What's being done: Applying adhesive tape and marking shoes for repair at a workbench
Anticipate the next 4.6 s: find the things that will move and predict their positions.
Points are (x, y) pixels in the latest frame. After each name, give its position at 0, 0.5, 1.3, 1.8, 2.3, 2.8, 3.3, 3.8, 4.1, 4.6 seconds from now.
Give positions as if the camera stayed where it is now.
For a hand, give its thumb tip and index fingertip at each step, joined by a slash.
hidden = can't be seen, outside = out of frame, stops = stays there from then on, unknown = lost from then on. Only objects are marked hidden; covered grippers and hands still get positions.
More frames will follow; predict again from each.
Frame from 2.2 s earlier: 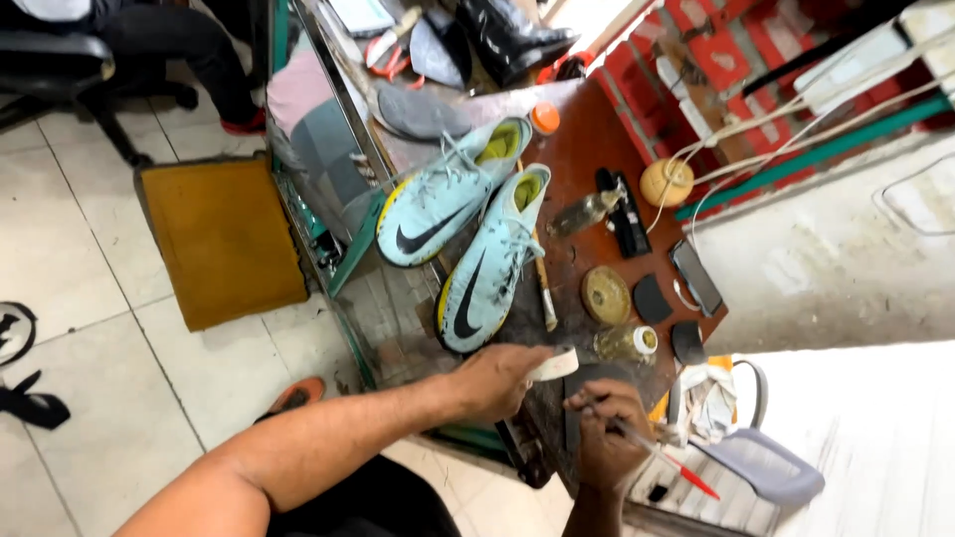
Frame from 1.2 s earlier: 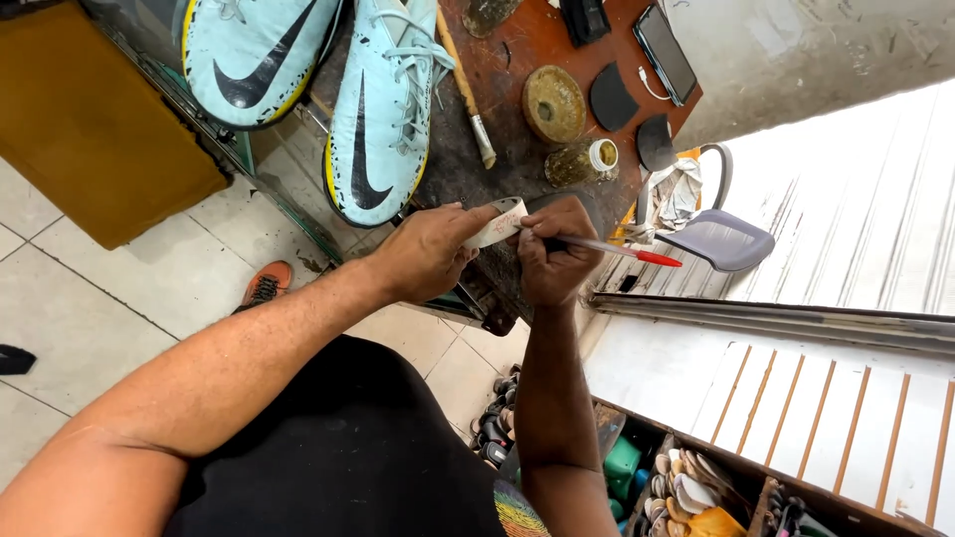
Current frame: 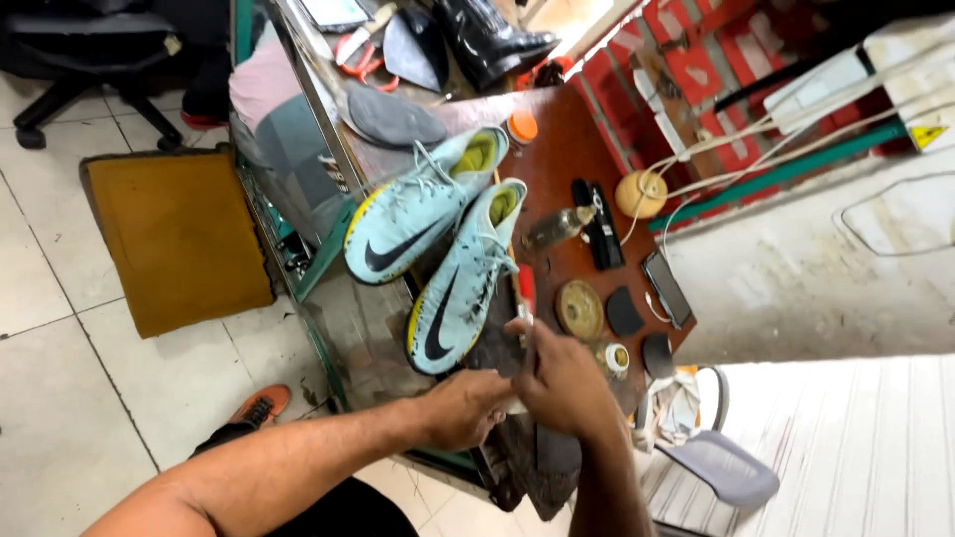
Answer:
pen with red cap: (527, 301) (455, 271) (621, 446) (615, 430) stops
left hand: (492, 404)/(509, 407) (495, 398)/(495, 395) (504, 409)/(526, 379) stops
right hand: (534, 366)/(515, 340) (464, 303)/(472, 324) (566, 416)/(567, 419) (556, 403)/(566, 410) (544, 400)/(554, 409) (544, 399)/(553, 411) (543, 399)/(552, 411) (544, 400)/(552, 414) (547, 399)/(554, 413) (552, 398)/(557, 410)

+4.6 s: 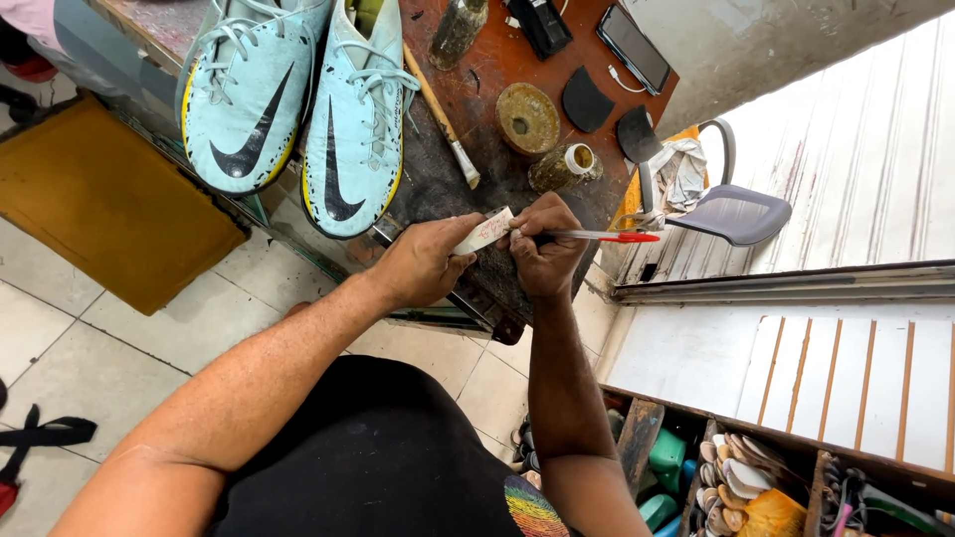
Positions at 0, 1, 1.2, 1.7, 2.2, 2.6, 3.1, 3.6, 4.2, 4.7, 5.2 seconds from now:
roll of masking tape: (483, 231) (481, 230) (478, 230) (476, 230) (477, 229) (479, 229) (472, 207) stops
pen with red cap: (585, 234) (590, 232) (591, 228) (587, 227) (582, 222) (583, 246) (562, 220) (556, 232) stops
left hand: (476, 255)/(484, 213) (471, 257)/(477, 222) (469, 257)/(474, 223) (469, 258)/(469, 224) (465, 258)/(468, 229) (483, 249)/(490, 223) (470, 233)/(487, 203) (475, 235)/(490, 203) (476, 237)/(489, 207) stops
right hand: (513, 227)/(524, 238) (525, 224)/(533, 235) (529, 227)/(534, 233) (525, 225)/(531, 230) (516, 217)/(527, 228) (527, 248)/(534, 246) (491, 207)/(504, 214) (483, 214)/(493, 222) (486, 220)/(495, 228) (490, 218)/(500, 227) (492, 217)/(503, 225)

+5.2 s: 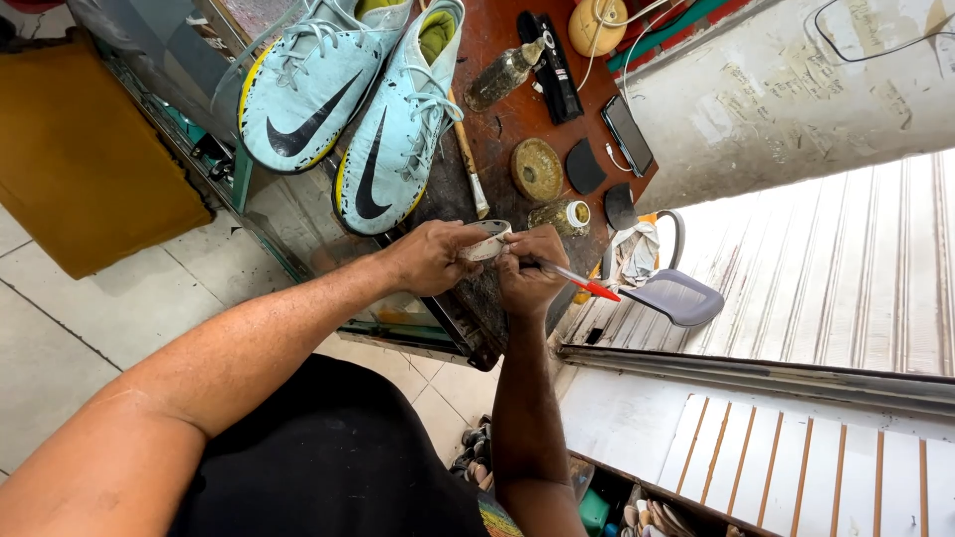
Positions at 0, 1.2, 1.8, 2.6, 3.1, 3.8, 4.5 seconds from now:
roll of masking tape: (483, 240) (481, 241) (481, 241) (482, 240) (482, 243) (475, 268) (326, 353)
pen with red cap: (566, 273) (567, 272) (569, 271) (571, 261) (569, 263) (509, 238) (486, 225)
left hand: (480, 263)/(498, 241) (477, 265)/(493, 241) (478, 265)/(495, 240) (474, 263)/(488, 237) (480, 270)/(493, 239) (469, 298)/(468, 264) (303, 379)/(203, 304)
right hand: (506, 245)/(515, 255) (514, 241)/(523, 255) (513, 240)/(521, 253) (522, 235)/(531, 247) (521, 235)/(528, 247) (489, 293)/(502, 259) (344, 384)/(346, 365)

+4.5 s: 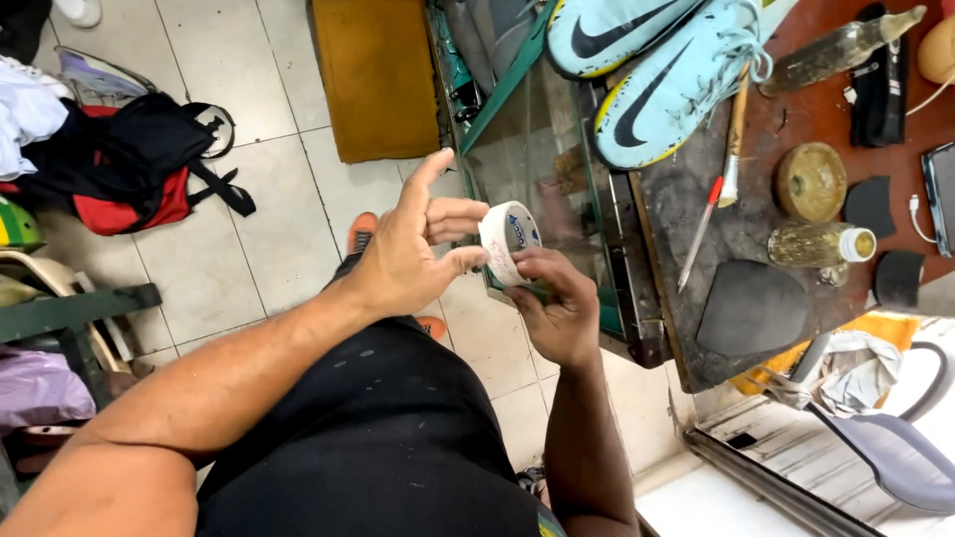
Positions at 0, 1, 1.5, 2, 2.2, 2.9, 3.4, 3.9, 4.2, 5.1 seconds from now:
roll of masking tape: (510, 245) (391, 148) (550, 189) (697, 227) (684, 222) stops
strip of masking tape: hidden (302, 51) (341, 83) outside outside outside outside (764, 46) (748, 68) hidden
light blue soccer shoe: (619, 24) (619, 24) (619, 24) (619, 24) (619, 24) outside outside outside outside outside
left hand: (484, 254)/(445, 151) (268, 26)/outside (366, 99)/outside outside outside (573, 33)/(554, 13) outside outside outside outside
right hand: (508, 286)/(519, 269) (354, 112)/(363, 112) (369, 114)/(376, 120) (645, 203)/(681, 178) (690, 111)/(715, 98) outside outside (781, 41)/(805, 46) (759, 64)/(789, 63) (641, 2)/outside

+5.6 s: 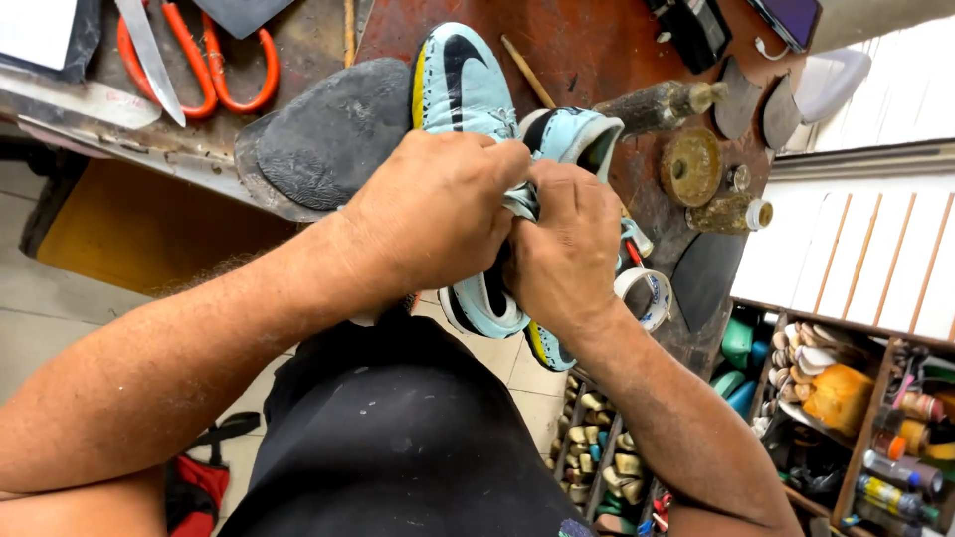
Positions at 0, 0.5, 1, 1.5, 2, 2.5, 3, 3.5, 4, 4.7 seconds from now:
light blue soccer shoe: (470, 172) (476, 188) (476, 204) (634, 437) (686, 446) (731, 307) (677, 157) (696, 18) outside outside
light blue soccer shoe: (564, 239) (564, 239) (558, 252) (804, 531) (667, 465) (689, 347) (683, 215) (708, 42) outside outside
left hand: (488, 209)/(499, 185) (491, 209)/(489, 174) (422, 267)/(421, 193) (597, 459)/(602, 421) (670, 458)/(672, 439) (730, 327)/(723, 270) (693, 170)/(644, 132) (707, 9)/(649, 10) outside outside
right hand: (512, 220)/(520, 203) (503, 275)/(498, 256) (575, 179)/(593, 138) outside (709, 488)/(716, 474) (725, 356)/(729, 335) (707, 218)/(702, 188) (724, 64)/(706, 61) outside outside

